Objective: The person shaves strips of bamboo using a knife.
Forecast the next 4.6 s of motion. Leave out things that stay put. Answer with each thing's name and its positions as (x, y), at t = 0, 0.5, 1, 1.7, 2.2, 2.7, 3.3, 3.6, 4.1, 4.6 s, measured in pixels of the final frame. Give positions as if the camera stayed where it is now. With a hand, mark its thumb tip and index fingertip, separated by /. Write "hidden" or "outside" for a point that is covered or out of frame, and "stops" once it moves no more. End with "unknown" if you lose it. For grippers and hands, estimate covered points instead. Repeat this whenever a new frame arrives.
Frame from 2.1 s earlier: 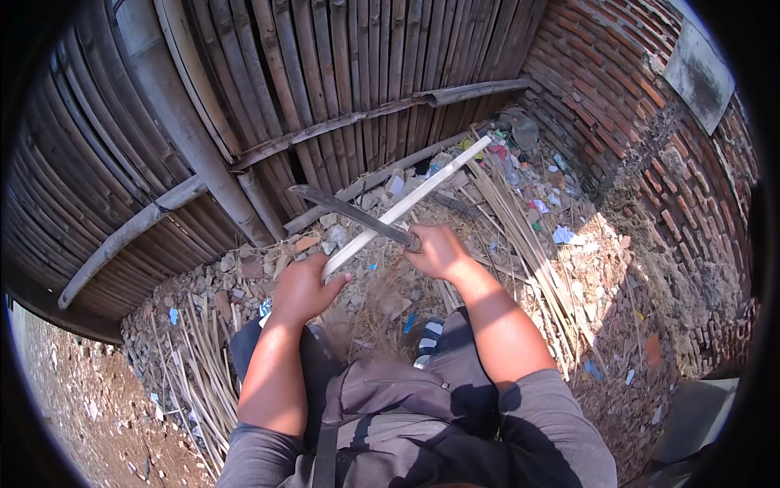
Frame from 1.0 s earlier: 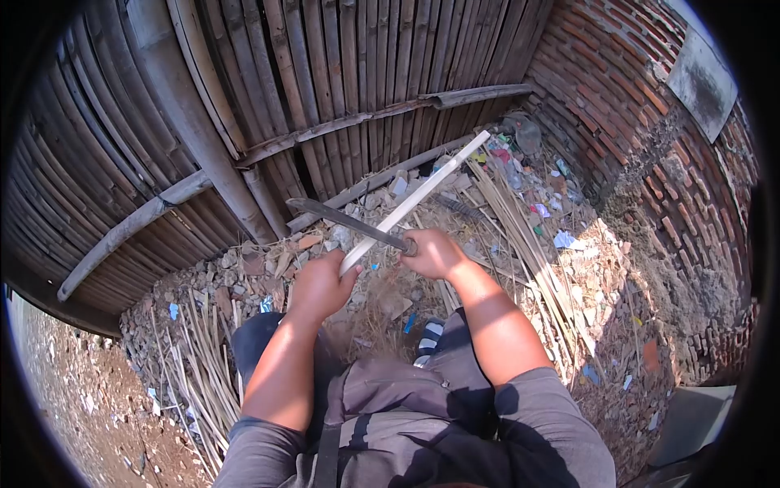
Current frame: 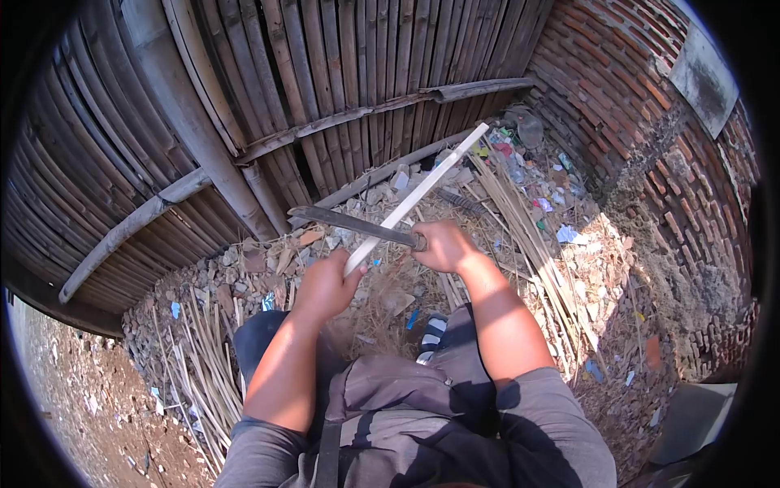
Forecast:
long dark machete knife: (357, 226) (352, 228) (370, 216) (369, 215) (398, 194) (451, 161) (433, 170) (432, 171) (402, 196) (403, 196)
pale flat bamboo strip: (416, 195) (421, 195) (419, 212) (412, 196) (416, 203) (416, 216) (415, 215) (416, 217) (417, 222) (414, 224)
left hand: (364, 268)/(346, 267) (367, 269)/(349, 269) (368, 277)/(350, 275) (361, 269)/(345, 269) (359, 273)/(343, 271) (359, 278)/(339, 277) (358, 278)/(339, 278) (362, 281)/(340, 278) stops
right hand: (412, 256)/(416, 237) (406, 259)/(409, 237) (418, 253)/(417, 230) (417, 249)/(424, 228) (428, 242)/(437, 221) (454, 221)/(464, 213) (447, 223)/(461, 206) (446, 227)/(460, 210) (431, 243)/(442, 224) (432, 244)/(443, 223)

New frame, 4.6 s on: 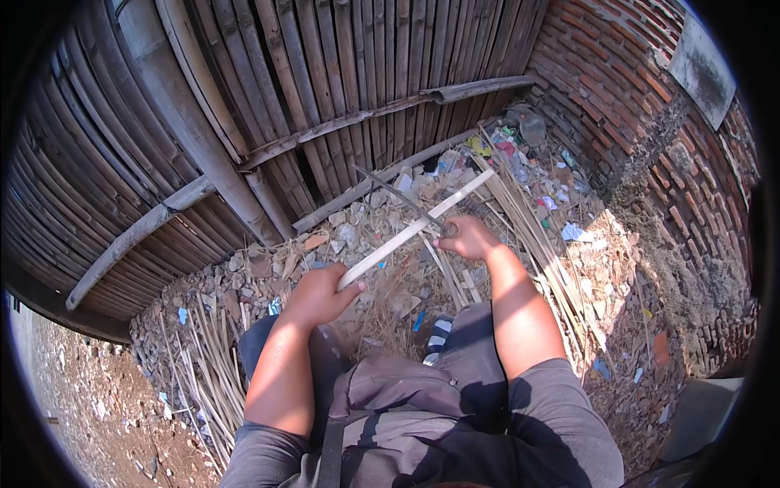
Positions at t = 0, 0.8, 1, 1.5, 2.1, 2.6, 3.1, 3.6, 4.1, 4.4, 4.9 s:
long dark machete knife: (405, 199) (400, 204) (399, 205) (395, 213) (388, 227) (380, 234) (385, 216) (413, 178) (408, 179) (366, 222) (366, 225)
pale flat bamboo strip: (416, 226) (413, 230) (413, 232) (412, 239) (409, 245) (405, 249) (404, 226) (413, 210) (416, 203) (414, 204) (410, 198)
right hand: (435, 245)/(446, 224) (433, 249)/(444, 227) (432, 250)/(443, 228) (429, 254)/(436, 233) (424, 263)/(427, 244) (420, 267)/(423, 250) (423, 254)/(434, 237) (437, 227)/(449, 212) (436, 231)/(445, 217) (419, 252)/(427, 237) (421, 255)/(426, 236)

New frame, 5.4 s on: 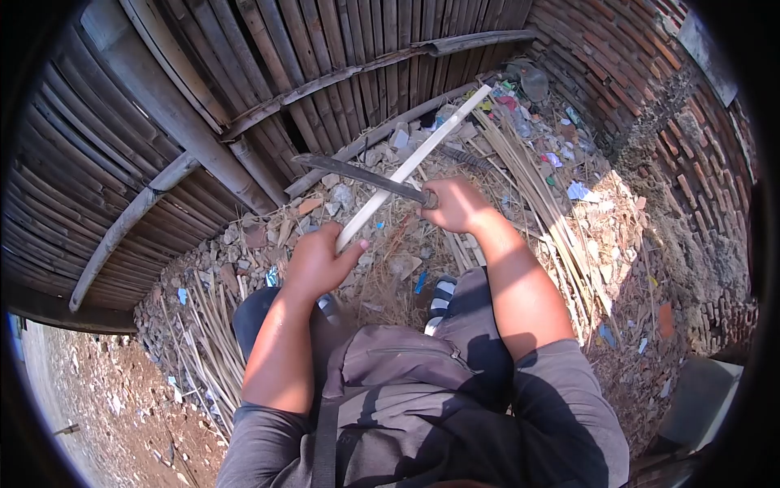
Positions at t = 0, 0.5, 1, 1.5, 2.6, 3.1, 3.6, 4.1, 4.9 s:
long dark machete knife: (366, 177) (408, 135) (384, 155) (404, 131) (358, 186) (377, 165) (374, 168) (375, 179) (377, 185)
pale flat bamboo strip: (412, 162) (409, 166) (410, 165) (406, 170) (409, 181) (412, 178) (409, 181) (411, 192) (409, 196)
right hand: (421, 212)/(427, 191) (435, 193)/(444, 169) (423, 204)/(435, 180) (433, 189)/(445, 169) (415, 224)/(417, 198) (425, 207)/(433, 180) (424, 210)/(432, 185) (423, 214)/(429, 193) (422, 219)/(425, 196)

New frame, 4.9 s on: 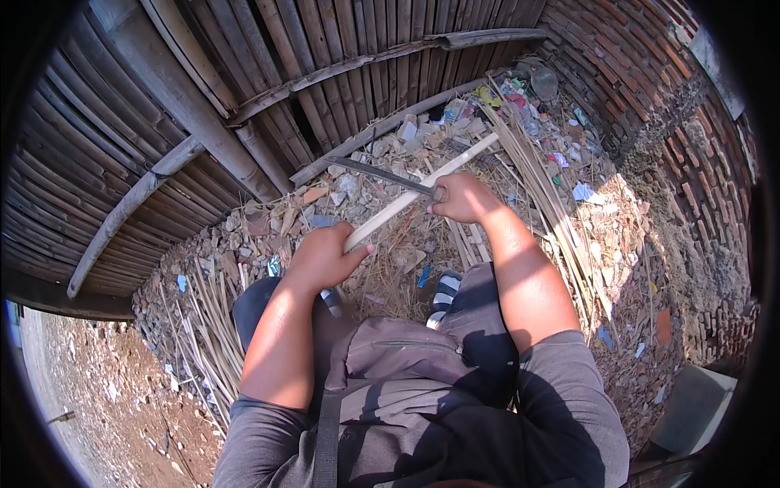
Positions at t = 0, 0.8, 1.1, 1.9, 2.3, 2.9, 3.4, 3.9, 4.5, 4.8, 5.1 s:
long dark machete knife: (386, 176) (381, 166) (396, 143) (397, 136) (369, 175) (366, 179) (398, 139) (373, 168) stops
pale flat bamboo strip: (420, 188) (424, 175) (429, 167) (424, 158) (424, 159) (424, 164) (422, 159) (424, 163) (422, 166) stops
right hand: (431, 212)/(434, 189) (428, 207)/(439, 186) (436, 195)/(449, 174) (438, 191)/(444, 174) (431, 205)/(436, 184) (430, 212)/(432, 191) (440, 189)/(448, 171) (428, 203)/(434, 184) (430, 205)/(433, 185) stops

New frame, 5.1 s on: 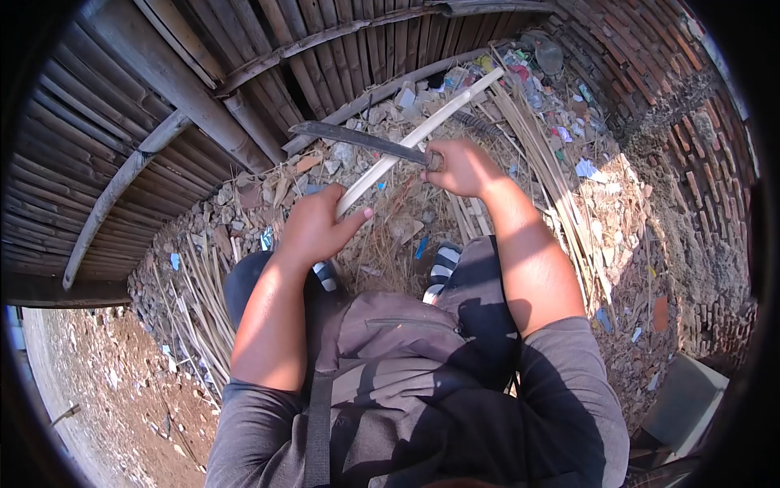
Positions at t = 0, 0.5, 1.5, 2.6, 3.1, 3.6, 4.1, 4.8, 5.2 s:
long dark machete knife: (366, 140) (366, 143) (366, 150) (370, 127) (400, 93) (399, 93) (397, 93) (359, 138) (411, 91)
pale flat bamboo strip: (417, 135) (416, 139) (416, 148) (420, 135) (418, 122) (416, 121) (417, 119) (423, 122) (423, 123)
right hand: (426, 176)/(430, 158) (425, 179)/(429, 157) (423, 186)/(425, 163) (425, 171)/(431, 150) (436, 155)/(444, 136) (437, 154)/(444, 137) (436, 156)/(443, 136) (423, 181)/(431, 157) (443, 154)/(451, 136)

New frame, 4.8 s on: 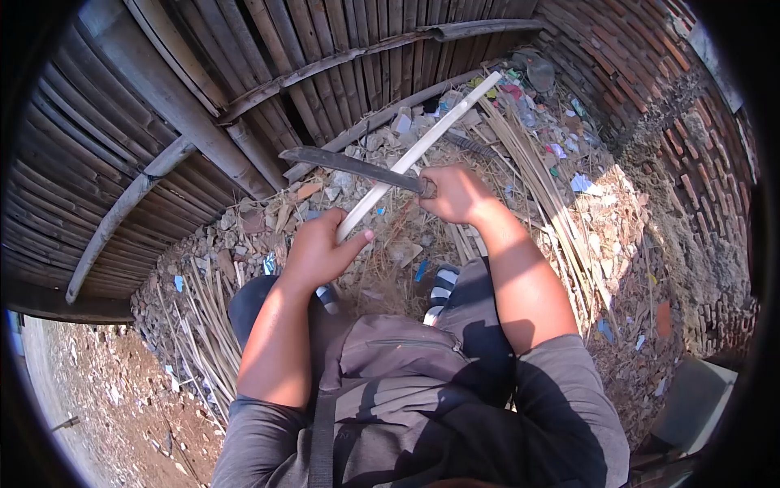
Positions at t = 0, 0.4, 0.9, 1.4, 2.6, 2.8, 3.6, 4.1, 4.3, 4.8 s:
long dark machete knife: (357, 167) (405, 119) (400, 123) (368, 159) (504, 79) (483, 78) (439, 77) (392, 128) (370, 163) (365, 179)
pale flat bamboo strip: (417, 150) (416, 151) (418, 149) (407, 154) (172, 292) (221, 316) (297, 91) (387, 125) (402, 131) (413, 148)
left hand: (373, 236)/(349, 229) (371, 236)/(346, 230) (369, 239)/(346, 230) (363, 238)/(342, 229) (177, 313)/(194, 251) (232, 363)/(218, 286) (290, 194)/(309, 205) (349, 217)/(335, 224) (355, 222)/(339, 221) (362, 228)/(345, 229)
right hand: (418, 206)/(426, 183) (437, 180)/(444, 162) (435, 181)/(445, 160) (418, 199)/(426, 182) (475, 132)/(486, 138) (464, 136)/(474, 138) (447, 151)/(461, 148) (440, 179)/(445, 159) (435, 196)/(437, 174) (429, 211)/(434, 190)

